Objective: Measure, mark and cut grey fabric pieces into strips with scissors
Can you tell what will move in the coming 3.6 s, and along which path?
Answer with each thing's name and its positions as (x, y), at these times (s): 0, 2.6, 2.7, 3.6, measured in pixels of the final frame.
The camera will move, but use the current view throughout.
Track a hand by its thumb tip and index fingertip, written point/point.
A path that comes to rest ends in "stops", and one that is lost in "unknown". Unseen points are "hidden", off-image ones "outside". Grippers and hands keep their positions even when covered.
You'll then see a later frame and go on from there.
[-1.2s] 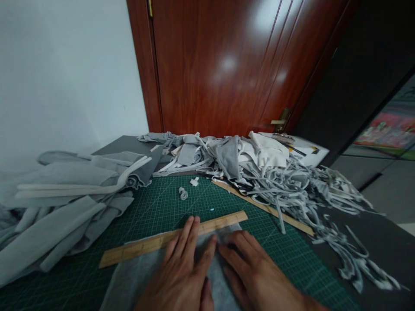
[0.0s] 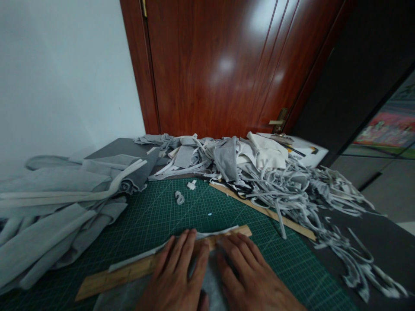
wooden ruler: (174, 258) hidden hidden (174, 278)
flat grey fabric piece: (174, 282) (174, 282) (174, 282) outside
right hand: (222, 274)/(215, 256) (185, 274)/(188, 250) (160, 292)/(164, 257) (153, 266)/(132, 275)

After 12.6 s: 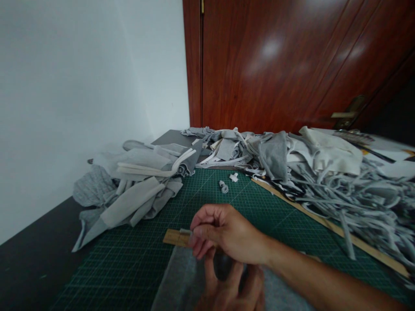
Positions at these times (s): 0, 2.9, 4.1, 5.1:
right hand: (186, 234)/(193, 231) (222, 237)/(217, 243) (239, 242)/(244, 251) (253, 235)/(256, 241)

